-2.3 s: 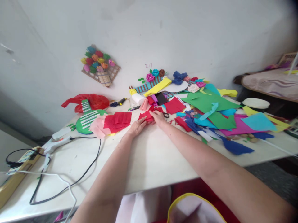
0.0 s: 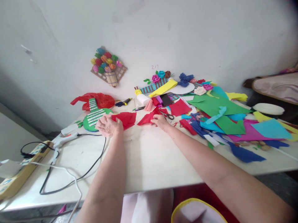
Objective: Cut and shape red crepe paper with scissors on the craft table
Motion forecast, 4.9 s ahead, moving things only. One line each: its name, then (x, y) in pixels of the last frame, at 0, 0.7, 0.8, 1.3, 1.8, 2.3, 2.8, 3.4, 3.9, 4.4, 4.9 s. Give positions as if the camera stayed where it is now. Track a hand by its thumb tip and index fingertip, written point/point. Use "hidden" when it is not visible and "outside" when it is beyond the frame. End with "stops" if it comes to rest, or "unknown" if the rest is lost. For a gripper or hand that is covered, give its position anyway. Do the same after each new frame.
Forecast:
small red crepe paper piece: (147, 119) (149, 114) (149, 113) (146, 114) (146, 118) (146, 118) (145, 118) (147, 118) (150, 125) stops
black-handled scissors: (169, 116) (169, 116) (169, 116) (169, 116) (167, 113) (168, 111) (168, 107) (167, 105) (170, 104) (177, 111) (185, 114)
left hand: (117, 119)/(113, 116) (144, 112)/(145, 114) (144, 112)/(148, 114) (142, 115)/(140, 114) (142, 117)/(140, 117) (142, 117)/(141, 117) (141, 117)/(140, 117) (144, 117)/(143, 116) (146, 122)/(147, 119) stops
right hand: (152, 121)/(154, 122) (154, 116)/(158, 117) (155, 115)/(158, 115) (160, 110)/(159, 111) (164, 118)/(166, 113) (167, 117)/(167, 113) (165, 112)/(165, 108) (166, 110)/(166, 105) (168, 107)/(169, 103) (177, 113)/(177, 110) (165, 117)/(163, 116)

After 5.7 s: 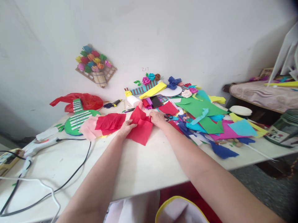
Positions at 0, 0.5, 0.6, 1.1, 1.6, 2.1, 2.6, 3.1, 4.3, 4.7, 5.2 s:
small red crepe paper piece: (141, 132) (136, 127) (134, 122) (134, 117) (138, 121) (138, 121) (141, 120) (145, 115) (147, 115) stops
long red crepe paper sheet: (140, 116) (150, 126) (147, 128) (145, 130) (145, 130) (145, 130) (144, 131) (143, 127) stops
left hand: (138, 125)/(138, 123) (132, 121)/(131, 121) (128, 118)/(127, 119) (132, 118)/(132, 117) (134, 119)/(133, 119) (129, 116)/(128, 122) (132, 127)/(126, 128) (133, 123)/(130, 123) (132, 121)/(131, 117) (133, 123)/(130, 117) (134, 127)/(132, 118)
right hand: (151, 117)/(149, 118) (151, 121)/(146, 120) (149, 119)/(147, 119) (140, 113)/(141, 117) unknown

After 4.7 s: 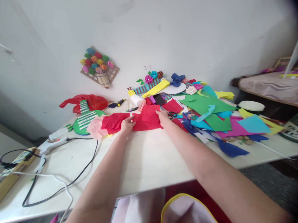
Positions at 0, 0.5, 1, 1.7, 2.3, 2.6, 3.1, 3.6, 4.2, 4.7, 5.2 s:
small red crepe paper piece: (151, 114) (151, 112) (146, 115) (144, 119) (143, 120) stops
long red crepe paper sheet: (145, 125) (146, 124) (147, 127) (146, 129) (146, 129) (146, 129) (146, 129) (146, 129) (146, 128) (149, 128) (160, 119)
right hand: (155, 111)/(155, 109) (156, 109)/(156, 108) (151, 112)/(151, 110) (149, 116)/(149, 114) (147, 116)/(149, 116) stops

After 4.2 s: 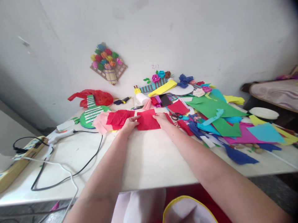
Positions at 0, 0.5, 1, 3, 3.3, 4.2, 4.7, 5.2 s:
long red crepe paper sheet: (151, 127) (154, 126) (165, 119) (163, 120) stops
right hand: (153, 116)/(153, 116) (155, 119)/(154, 114) (155, 119)/(151, 112) (143, 126)/(145, 118) (143, 126)/(145, 118) (143, 126)/(146, 117) (142, 127)/(147, 118) (144, 128)/(147, 117)

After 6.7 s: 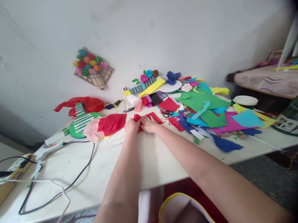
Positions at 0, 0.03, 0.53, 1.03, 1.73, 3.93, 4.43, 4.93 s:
small red crepe paper piece: (140, 120) (140, 120) (141, 118) (141, 117) (141, 117) (143, 118) (139, 117) (134, 115)
long red crepe paper sheet: (154, 118) (154, 118) (154, 119) (153, 119) (154, 119) (152, 120) (148, 119) (144, 117)
black-handled scissors: (165, 113) (165, 113) (165, 113) (165, 113) (165, 113) (162, 111) (156, 107) (149, 112)
left hand: (141, 120)/(134, 122) (141, 120)/(134, 122) (139, 121)/(136, 121) (139, 119)/(136, 119) (139, 121)/(138, 121) (136, 118)/(136, 118) (133, 117)/(133, 117) (129, 116)/(129, 116)
right hand: (141, 125)/(140, 118) (141, 125)/(140, 118) (141, 126)/(141, 119) (140, 127)/(140, 119) (141, 126)/(141, 118) (165, 111)/(165, 109) (156, 110)/(157, 109) (147, 113)/(150, 116)

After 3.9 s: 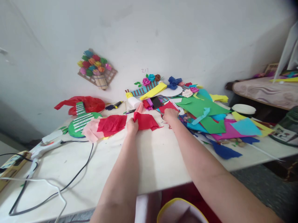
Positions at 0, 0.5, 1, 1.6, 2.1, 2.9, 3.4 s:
small red crepe paper piece: (143, 121) (139, 119) (135, 117) (130, 115) (130, 116) (130, 115) hidden
long red crepe paper sheet: (152, 123) (149, 122) (144, 120) (139, 116) (140, 116) (140, 116) hidden
black-handled scissors: (163, 115) (157, 110) (150, 115) (150, 123) (142, 124) (139, 124) (139, 124)
left hand: (137, 120)/(137, 120) (134, 119)/(134, 119) (130, 118)/(130, 118) (126, 118)/(126, 118) stops
right hand: (166, 115)/(166, 113) (157, 114)/(158, 113) (148, 116)/(150, 119) (150, 123)/(151, 128) (141, 121)/(142, 129) (137, 121)/(139, 130) (137, 120)/(139, 130)

